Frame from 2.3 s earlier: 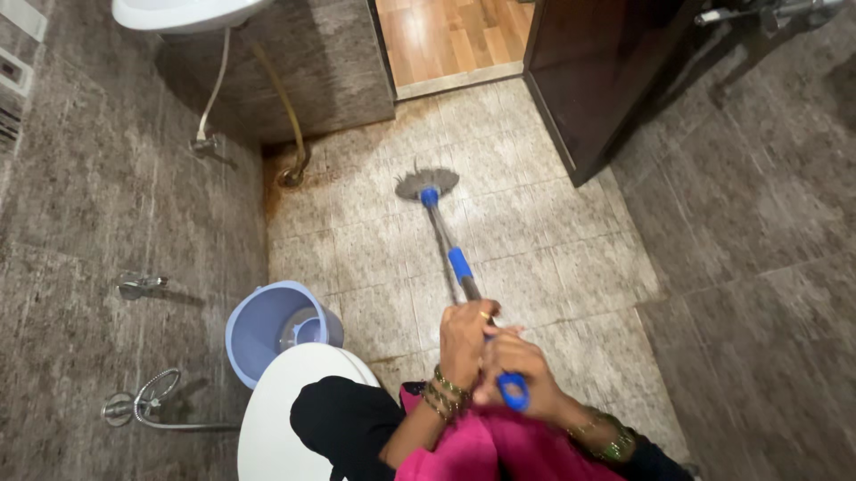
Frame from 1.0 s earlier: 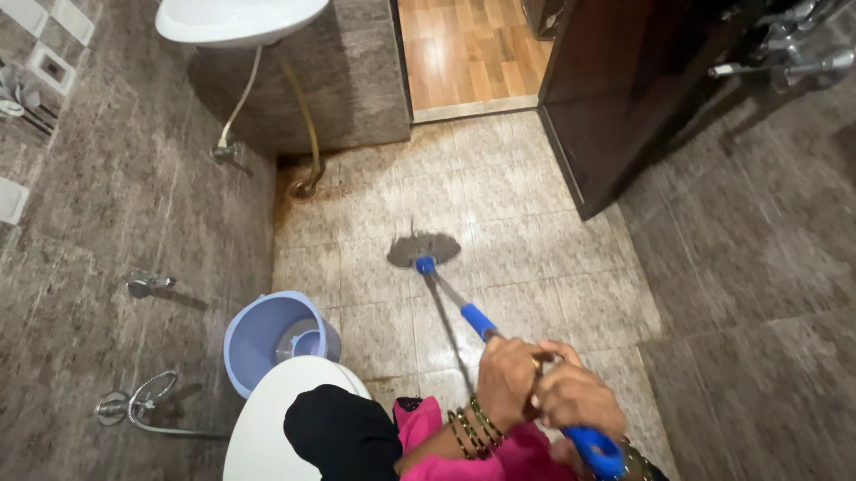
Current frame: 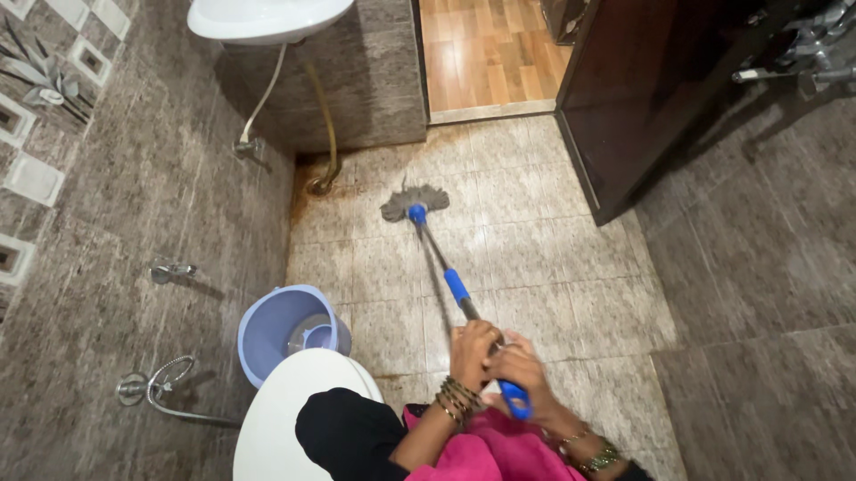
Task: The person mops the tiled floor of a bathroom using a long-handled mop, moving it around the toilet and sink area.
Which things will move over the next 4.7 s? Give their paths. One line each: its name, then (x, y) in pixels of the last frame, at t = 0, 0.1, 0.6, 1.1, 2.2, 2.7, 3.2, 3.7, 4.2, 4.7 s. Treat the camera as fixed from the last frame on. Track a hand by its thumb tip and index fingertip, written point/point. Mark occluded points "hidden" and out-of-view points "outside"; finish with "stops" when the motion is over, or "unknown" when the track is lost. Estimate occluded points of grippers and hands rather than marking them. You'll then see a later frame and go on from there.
long-handled mop with blue grips and grey string head: (455, 285) (465, 304) (456, 298) (449, 294) (433, 294) (456, 326) (427, 281) (446, 309) (435, 284) (432, 286)
left hand: (505, 346)/(501, 343) (523, 366)/(513, 364) (510, 340)/(498, 350) (493, 355)/(490, 352) (474, 352)/(472, 349) (519, 370)/(504, 378) (463, 336)/(463, 326) (519, 356)/(508, 352) (477, 339)/(473, 330) (479, 348)/(477, 342)
right hand: (479, 397)/(488, 377) (506, 433)/(514, 401) (494, 389)/(506, 393) (472, 422)/(482, 393) (460, 397)/(465, 387) (498, 419)/(525, 423) (459, 377)/(456, 368) (500, 397)/(507, 386) (472, 372)/(472, 364) (472, 390)/(480, 373)

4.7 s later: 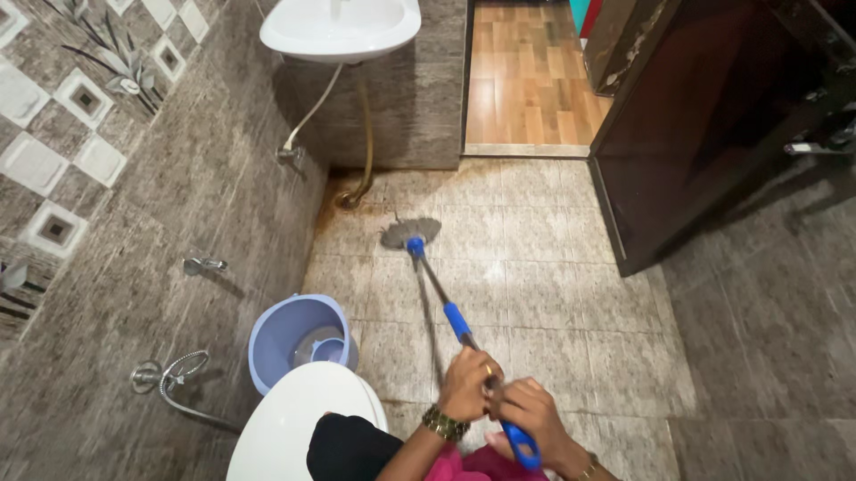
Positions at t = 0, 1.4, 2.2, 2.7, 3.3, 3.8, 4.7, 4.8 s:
long-handled mop with blue grips and grey string head: (456, 321) (485, 355) (463, 295) (488, 333) (483, 325) (493, 291) (484, 275) (489, 276)
left hand: (497, 391)/(496, 385) (558, 391)/(552, 389) (478, 331)/(484, 326) (548, 378)/(544, 367) (529, 359)/(526, 359) (514, 365)/(516, 329) (507, 346)/(512, 321) (514, 354)/(514, 326)
right hand: (491, 438)/(500, 420) (536, 445)/(553, 448) (460, 381)/(466, 375) (535, 460)/(536, 423) (520, 449)/(524, 437) (523, 422)/(521, 392) (500, 365)/(498, 366) (509, 362)/(507, 366)

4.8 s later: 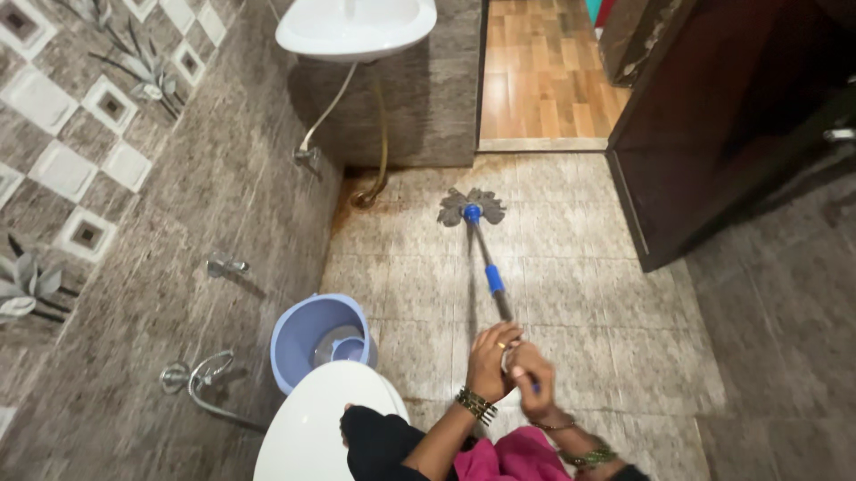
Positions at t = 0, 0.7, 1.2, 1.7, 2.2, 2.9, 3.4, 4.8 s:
long-handled mop with blue grips and grey string head: (494, 279) (487, 275) (488, 295) (474, 266) (473, 271) (462, 261) (470, 297) (479, 257)
left hand: (520, 358)/(520, 329) (510, 337)/(509, 316) (519, 369)/(516, 345) (502, 329)/(496, 309) (490, 339)/(490, 325) (476, 339)/(477, 308) (507, 370)/(491, 370) (515, 335)/(514, 330)
right hand: (516, 368)/(513, 371) (502, 376)/(506, 376) (533, 424)/(536, 425) (484, 379)/(489, 372) (488, 400)/(491, 396) (462, 369)/(467, 363) (485, 451)/(491, 451) (486, 396)/(499, 404)

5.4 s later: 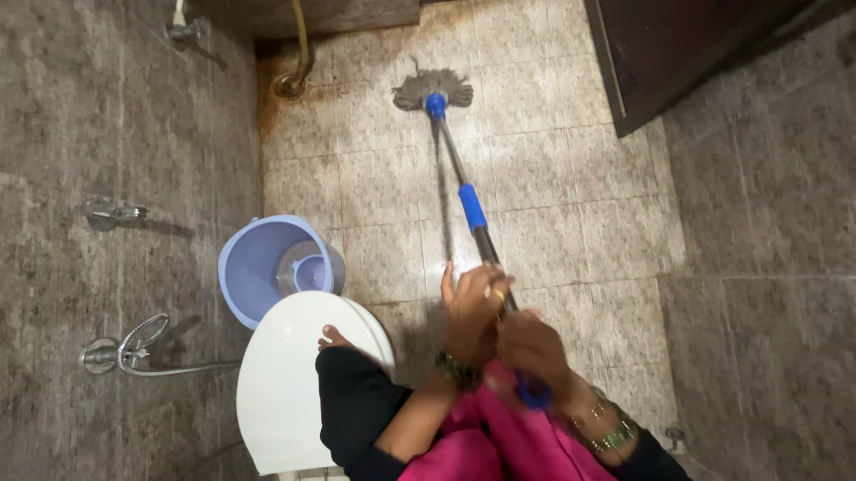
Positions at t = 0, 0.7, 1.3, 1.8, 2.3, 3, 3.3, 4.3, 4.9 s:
long-handled mop with blue grips and grey string head: (472, 207) (462, 192) (483, 261) (465, 196) (488, 285) (465, 208) (480, 273) (521, 277) (611, 289)
left hand: (508, 304)/(508, 283) (496, 277)/(485, 255) (536, 354)/(530, 346) (493, 271)/(488, 253) (540, 372)/(527, 357) (489, 271)/(478, 255) (535, 350)/(519, 315) (548, 338)/(549, 326) (669, 349)/(645, 343)
right hand: (492, 373)/(508, 368) (465, 314)/(478, 321) (523, 465)/(541, 460) (463, 309)/(475, 315) (514, 447)/(531, 449) (451, 327)/(460, 325) (481, 448)/(506, 443) (529, 452)/(556, 424) outside/(726, 468)

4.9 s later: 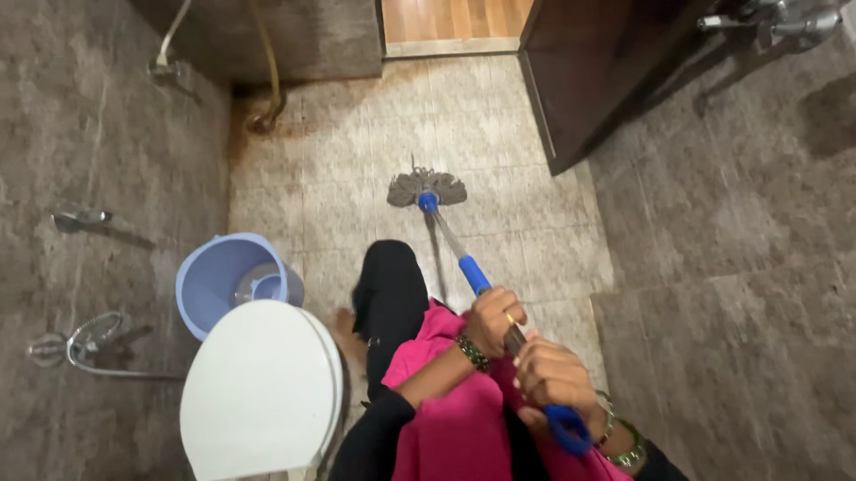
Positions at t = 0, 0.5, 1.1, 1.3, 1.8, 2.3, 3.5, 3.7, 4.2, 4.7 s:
long-handled mop with blue grips and grey string head: (473, 274) (418, 203) (371, 119) (379, 132) (412, 226) (429, 265) (403, 161) (417, 208) (435, 221) (454, 70)
left hand: (533, 333)/(515, 329) (474, 263)/(453, 261) (377, 195)/(385, 171) (379, 218)/(394, 186) (455, 300)/(447, 287) (492, 357)/(467, 345) (417, 238)/(426, 217) (464, 293)/(454, 275) (487, 317)/(466, 299) (481, 138)/(467, 130)
right hand: (518, 419)/(537, 411) (430, 310)/(447, 313) (354, 208)/(355, 195) (360, 229)/(357, 219) (399, 365)/(428, 336) (445, 423)/(456, 440) (382, 267)/(389, 266) (417, 347)/(424, 346) (448, 394)/(474, 421) (432, 129)/(438, 148)

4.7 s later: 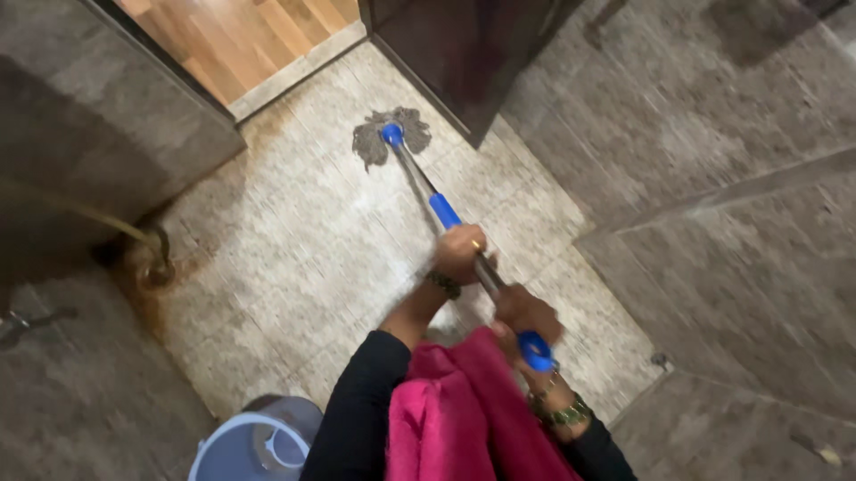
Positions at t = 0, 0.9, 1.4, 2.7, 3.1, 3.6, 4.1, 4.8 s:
long-handled mop with blue grips and grey string head: (444, 211) (464, 267) (575, 456) (517, 236) (510, 378) (495, 346) (509, 212) (421, 307)
left hand: (497, 249)/(480, 249) (506, 320)/(502, 305) outside (527, 299)/(518, 293) outside/(515, 464) (505, 447)/(500, 428) (490, 278)/(485, 264) (406, 380)/(403, 368)
right hand: (486, 315)/(499, 326) (521, 400)/(525, 400) outside (512, 370)/(508, 378) outside outside (420, 286)/(426, 299) (305, 449)/(305, 446)

